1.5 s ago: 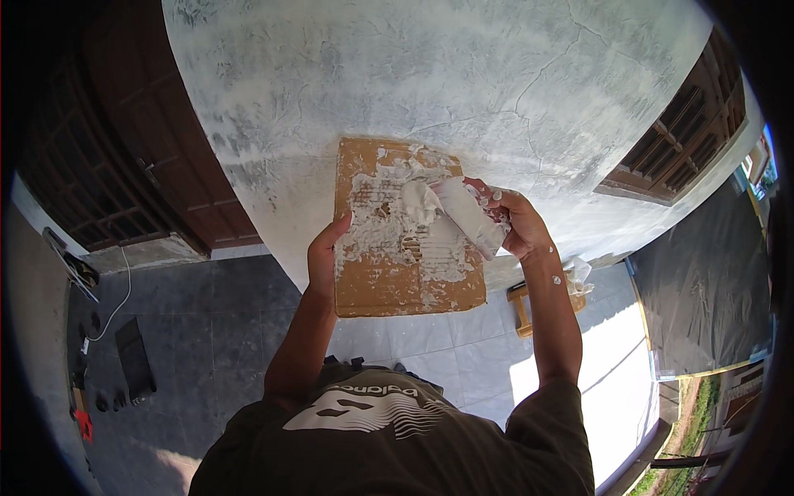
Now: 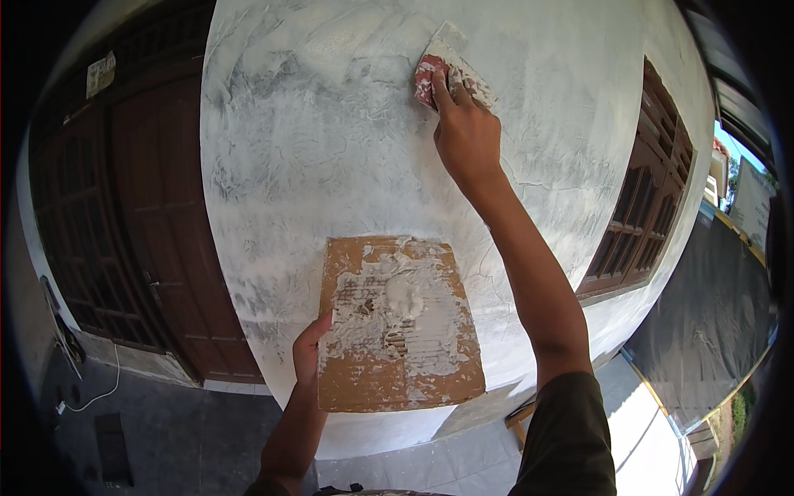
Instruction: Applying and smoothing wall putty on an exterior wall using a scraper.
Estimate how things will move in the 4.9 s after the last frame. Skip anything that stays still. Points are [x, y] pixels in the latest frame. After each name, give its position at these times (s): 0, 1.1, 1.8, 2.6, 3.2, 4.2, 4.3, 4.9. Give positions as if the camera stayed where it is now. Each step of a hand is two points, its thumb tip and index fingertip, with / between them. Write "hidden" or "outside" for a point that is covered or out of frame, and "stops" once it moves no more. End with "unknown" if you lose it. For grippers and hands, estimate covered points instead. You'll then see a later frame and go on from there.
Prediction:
putty-covered cardboard sheet: [396, 321] [358, 336] [380, 342] [413, 387] [394, 366] [410, 378] [407, 378] [396, 381]
red-handled putty scraper: [449, 71] [416, 125] [456, 69] [470, 147] [467, 313] [459, 374] [457, 374] [446, 376]
left hand: [324, 312]/[351, 295] [279, 323]/[307, 304] [289, 335]/[318, 313] [339, 385]/[362, 366] [333, 362]/[354, 346] [368, 373]/[383, 361] [365, 373]/[381, 361] [355, 375]/[371, 362]
right hand: [452, 114]/[443, 78] [426, 171]/[414, 125] [447, 112]/[448, 69] [452, 185]/[459, 144] [491, 308]/[481, 291] [474, 370]/[459, 361] [473, 369]/[459, 359] [459, 369]/[445, 361]

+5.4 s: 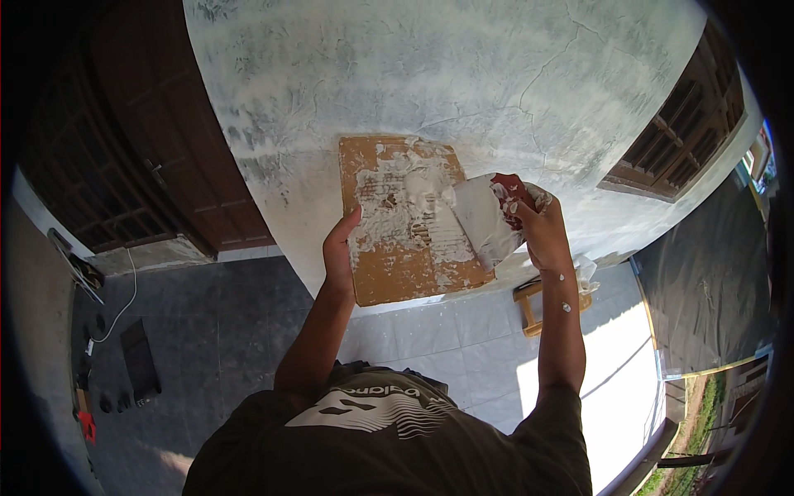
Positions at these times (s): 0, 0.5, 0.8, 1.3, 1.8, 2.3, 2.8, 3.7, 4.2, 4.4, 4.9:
putty-covered cardboard sheet: [412, 218] [416, 209] [411, 200] [400, 181] [444, 87] [452, 99] [454, 87] [452, 104] [458, 100] [464, 96] [477, 89]
red-handled putty scraper: [491, 215] [495, 188] [472, 194] [492, 143] hidden hidden hidden hidden hidden hidden hidden
right hand: [511, 204]/[501, 190] [511, 177]/[500, 166] [492, 180]/[476, 172] [522, 143]/[498, 114] unknown

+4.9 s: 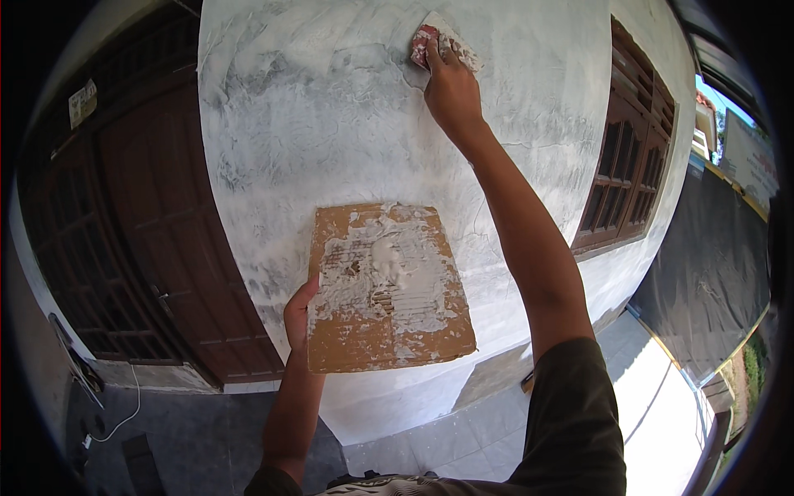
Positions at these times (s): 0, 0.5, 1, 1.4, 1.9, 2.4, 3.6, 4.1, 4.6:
putty-covered cardboard sheet: [387, 286] [362, 303] [356, 315] [344, 325] [361, 338] [503, 393] [483, 352] [455, 279] [458, 269]
red-handled putty scraper: [440, 42] [389, 137] [392, 59] [369, 156] [422, 303] [530, 359] [533, 298] [523, 125] [476, 75]
left hand: [312, 277]/[334, 260] [297, 293]/[318, 278] [293, 307]/[312, 292] [285, 319]/[303, 303] [311, 336]/[327, 322] [460, 394]/[475, 378] [435, 354]/[452, 337] [398, 269]/[420, 254] [398, 265]/[415, 249]
right hand: [440, 76]/[435, 43] [413, 166]/[392, 127] [399, 94]/[384, 61] [403, 187]/[380, 153] [437, 293]/[430, 283] [545, 348]/[535, 341] [550, 298]/[532, 279] [541, 132]/[536, 120] [475, 108]/[466, 78]

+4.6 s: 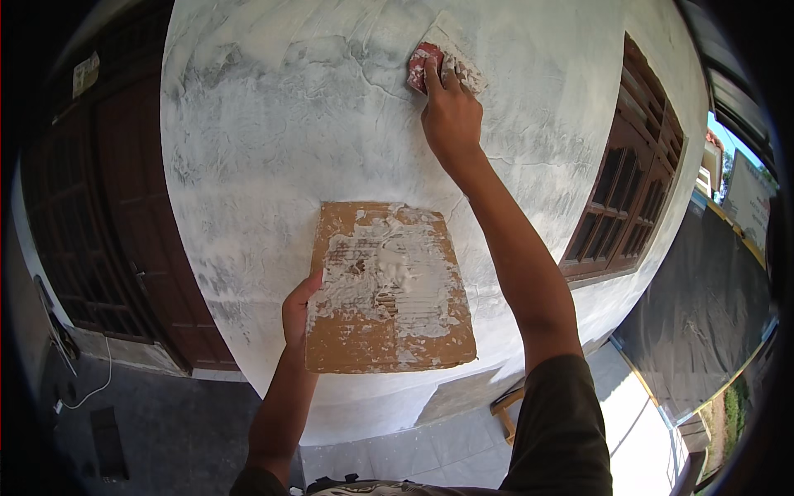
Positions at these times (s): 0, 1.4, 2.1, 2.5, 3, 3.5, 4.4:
putty-covered cardboard sheet: [388, 286] [363, 311] [352, 311] [358, 317] [360, 340] [450, 438] [536, 475]
red-handled putty scraper: [440, 61] [413, 87] [390, 105] [400, 43] [380, 167] [513, 391] [560, 448]
left hand: [317, 272]/[341, 256] [297, 295]/[324, 281] [289, 296]/[314, 283] [293, 301]/[317, 288] [293, 333]/[317, 317] [397, 450]/[416, 430] [507, 484]/[517, 468]
right hand: [437, 99]/[428, 64] [424, 122]/[411, 76] [398, 138]/[381, 101] [403, 82]/[393, 39] [398, 203]/[370, 166] [537, 384]/[529, 365] [572, 441]/[560, 435]

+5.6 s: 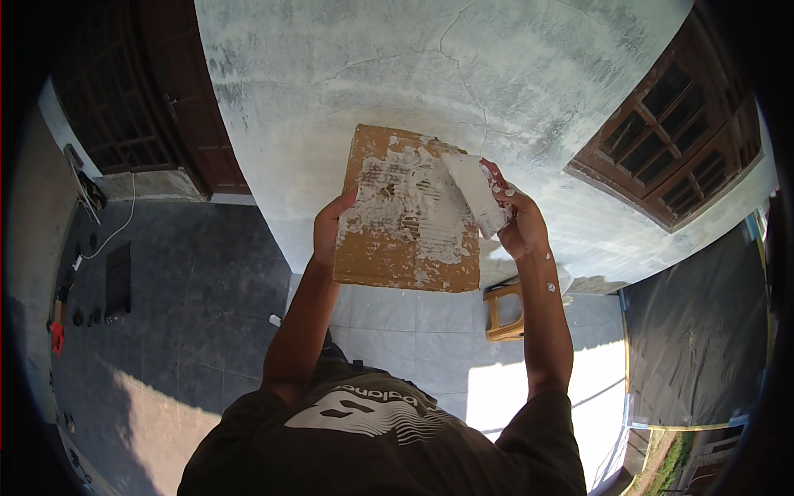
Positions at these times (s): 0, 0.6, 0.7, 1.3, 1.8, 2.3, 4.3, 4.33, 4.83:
putty-covered cardboard sheet: [409, 211] [367, 95] [359, 47] [346, 5] [335, 3] [342, 3] [331, 5] [332, 5] [332, 38]
red-handled putty scraper: [479, 192] [483, 21] outside outside hidden outside outside outside hidden
left hand: [350, 184]/[379, 174] [307, 76]/[337, 68] [299, 32]/[329, 24] outside outside outside outside outside unknown
right hand: [499, 190]/[487, 174] [508, 31]/[496, 18] outside outside unknown

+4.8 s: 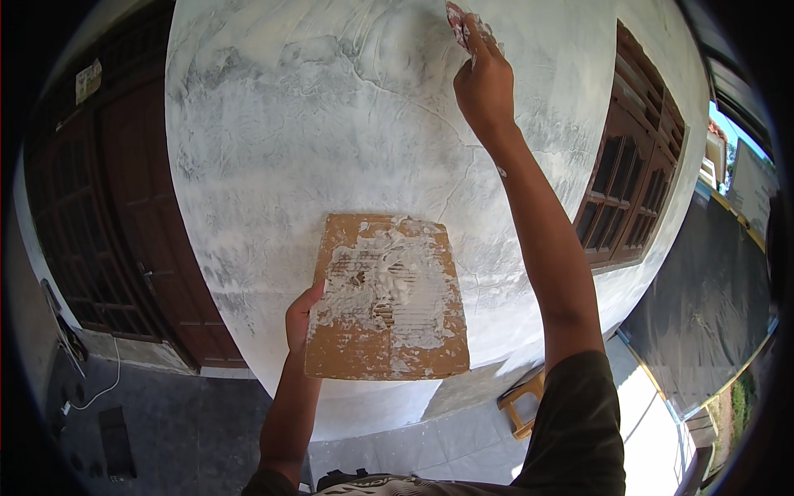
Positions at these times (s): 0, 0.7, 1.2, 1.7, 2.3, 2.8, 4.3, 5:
putty-covered cardboard sheet: [393, 310] [406, 358] [416, 380] [414, 384] [382, 354] [368, 360] [547, 387] [538, 294]
red-handled putty scraper: [465, 27] [440, 159] [461, 145] [437, 222] [438, 306] [427, 322] [571, 342] [589, 190]
right hand: [473, 64]/[467, 17] [437, 189]/[432, 159] [459, 183]/[459, 142] [448, 260]/[430, 230] [463, 306]/[448, 290] [445, 315]/[432, 298] [585, 334]/[569, 325] [605, 199]/[595, 182]

